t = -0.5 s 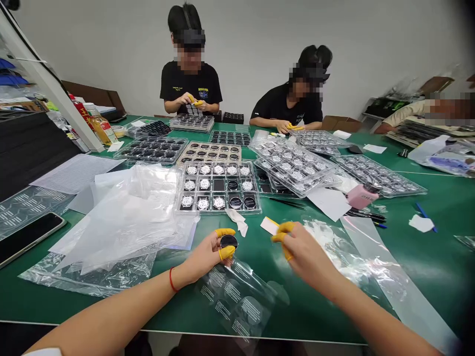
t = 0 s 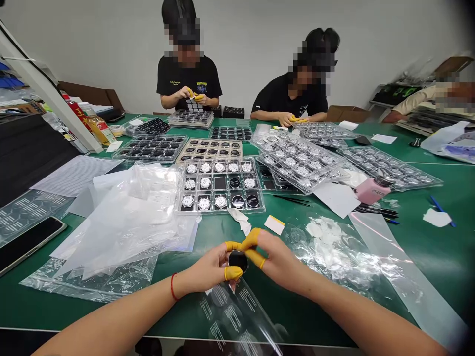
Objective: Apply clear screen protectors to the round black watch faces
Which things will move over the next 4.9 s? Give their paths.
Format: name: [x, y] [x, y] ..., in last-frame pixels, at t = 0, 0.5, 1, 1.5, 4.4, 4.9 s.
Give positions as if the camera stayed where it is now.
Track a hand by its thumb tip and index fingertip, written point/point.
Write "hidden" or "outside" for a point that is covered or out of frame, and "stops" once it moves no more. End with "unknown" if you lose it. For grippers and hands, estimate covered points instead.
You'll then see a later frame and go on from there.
round black watch face: [237, 261] [239, 255] [230, 246] [229, 243] [227, 236] [225, 230]
crumpled white wiping cloth: [240, 219] [240, 219] [243, 228] [222, 253] [246, 228] [243, 228]
clear sheet of printed screen protectors: [236, 318] [244, 305] [241, 279] stops
left hand: [248, 272]/[246, 254] [248, 274]/[244, 246] [242, 256]/[233, 238] [242, 258]/[233, 236] [239, 249]/[230, 227] [235, 245]/[231, 217]
right hand: [253, 244]/[249, 247] [293, 230]/[290, 229] [238, 226]/[235, 227] [229, 253]/[228, 251] [251, 223]/[247, 218] unknown

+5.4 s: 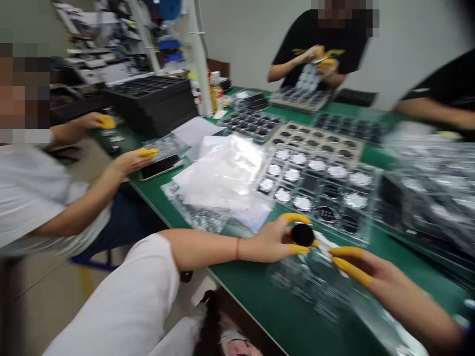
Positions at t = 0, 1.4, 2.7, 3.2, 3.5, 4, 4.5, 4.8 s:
crumpled white wiping cloth: [325, 244] [347, 245] stops
left hand: [320, 257]/[310, 226] [317, 252]/[300, 224] [315, 251]/[298, 223] [317, 257]/[303, 228] [320, 260]/[304, 228] [316, 251]/[301, 226] [315, 255]/[301, 229] [316, 253]/[300, 223]
right hand: [327, 258]/[325, 261] [334, 258]/[335, 261] [344, 255]/[340, 253] unknown

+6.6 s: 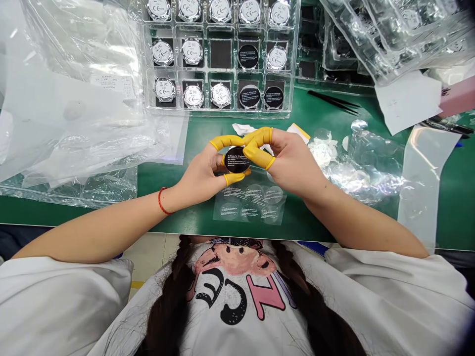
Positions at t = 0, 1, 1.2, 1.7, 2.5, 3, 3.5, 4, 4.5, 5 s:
round black watch face: [237, 159] [237, 159] [236, 157] [237, 160] [236, 157] [232, 59] [224, 56] [218, 54] stops
round black watch face: [191, 51] [191, 51] [191, 51] [191, 51] [191, 51] [191, 51] [189, 55] [216, 96] [228, 152] [233, 157]
round clear printed screen protector: [237, 159] [237, 159] [236, 157] [237, 160] [236, 157] [232, 59] [224, 56] [218, 54] stops
left hand: [246, 176]/[241, 146] [247, 177]/[240, 145] [248, 176]/[240, 144] [247, 178]/[241, 147] [247, 173]/[241, 146] [241, 163]/[232, 132] [238, 163]/[241, 141] [239, 159]/[227, 119] [246, 173]/[235, 138] [246, 175]/[235, 143]
right hand: [241, 150]/[246, 155] [237, 151]/[246, 156] [252, 143]/[257, 142] [291, 143]/[292, 140] [291, 131]/[294, 117] [227, 64]/[227, 50] [201, 61]/[194, 54] [222, 87]/[230, 73] [283, 152]/[282, 148] [256, 135]/[251, 131]

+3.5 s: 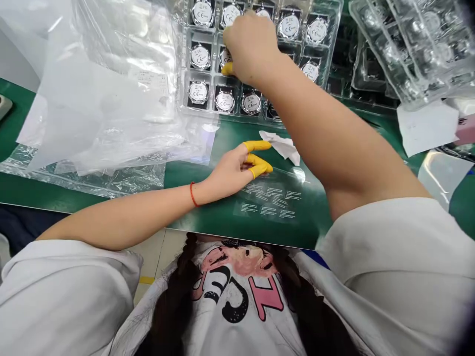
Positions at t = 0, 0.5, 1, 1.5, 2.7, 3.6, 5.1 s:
round black watch face: [226, 58] [259, 104] [262, 159] [268, 164] [263, 154] stops
crumpled white wiping cloth: [282, 146] [282, 146] [282, 146] [273, 136] [287, 138] [292, 134] [292, 134]
left hand: [266, 169]/[269, 148] [269, 167]/[259, 126] [276, 181]/[267, 145] [276, 182]/[267, 150] [272, 172]/[259, 141] [273, 175]/[264, 141] [273, 176]/[264, 144]
right hand: [237, 65]/[232, 58] [264, 96]/[280, 84] [313, 164]/[313, 160] [281, 143]/[276, 138] [284, 147]/[278, 143] [277, 154]/[277, 155] [277, 194]/[283, 198]

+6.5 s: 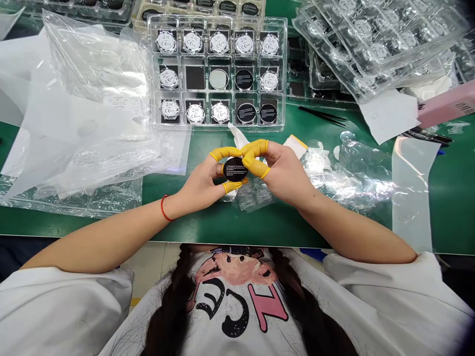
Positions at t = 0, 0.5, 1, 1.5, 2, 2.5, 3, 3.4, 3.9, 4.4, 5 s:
white and yellow scraper card: [295, 146] [295, 146] [295, 146] [291, 144] [237, 169] [238, 176] [238, 164] [245, 150] [236, 179] [243, 171] [262, 153]
clear sheet of printed screen protectors: [255, 195] [254, 195] [255, 195] [253, 207] stops
right hand: [236, 162]/[245, 163] [237, 161]/[245, 163] [243, 155]/[248, 156] [296, 151]/[301, 149] [238, 173]/[237, 171] [236, 177]/[239, 176] [243, 167]/[242, 169] [250, 152]/[251, 157] [249, 174]/[238, 182] [250, 173]/[244, 171] [264, 153]/[266, 151]

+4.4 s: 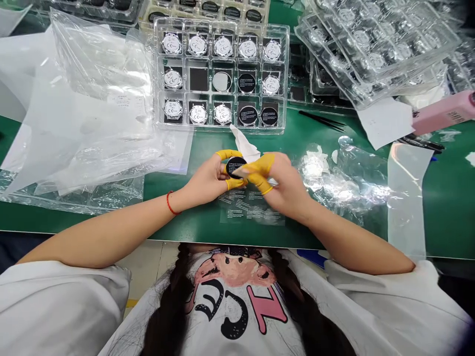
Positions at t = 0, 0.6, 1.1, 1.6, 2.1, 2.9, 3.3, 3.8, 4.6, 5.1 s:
round black watch face: [237, 167] [238, 168] [237, 167] [237, 171] [238, 173] [241, 154] [198, 78] stops
round black watch face: [173, 77] [173, 77] [173, 77] [173, 77] [173, 77] [173, 77] [173, 77] [173, 74] [241, 177] [240, 175]
white and yellow scraper card: [245, 171] [264, 155] [240, 177] [238, 172] [245, 155] [269, 152] [278, 150] stops
round clear printed screen protector: [237, 167] [238, 168] [236, 167] [237, 170] [238, 173] [240, 154] [198, 77] stops
left hand: [247, 186]/[240, 159] [248, 185]/[240, 159] [238, 184]/[237, 157] [244, 184]/[241, 161] [248, 189]/[242, 162] [246, 179]/[237, 147] [241, 177]/[244, 164] [244, 177]/[245, 167] [254, 193]/[252, 157] [248, 193]/[242, 164]
right hand: [251, 174]/[245, 171] [265, 155]/[267, 152] [244, 181]/[244, 181] [246, 174]/[243, 173] [250, 159]/[247, 157] [235, 144]/[233, 133] [198, 55]/[197, 58] [180, 81]/[178, 70] [246, 172]/[242, 173] [267, 145]/[265, 139]

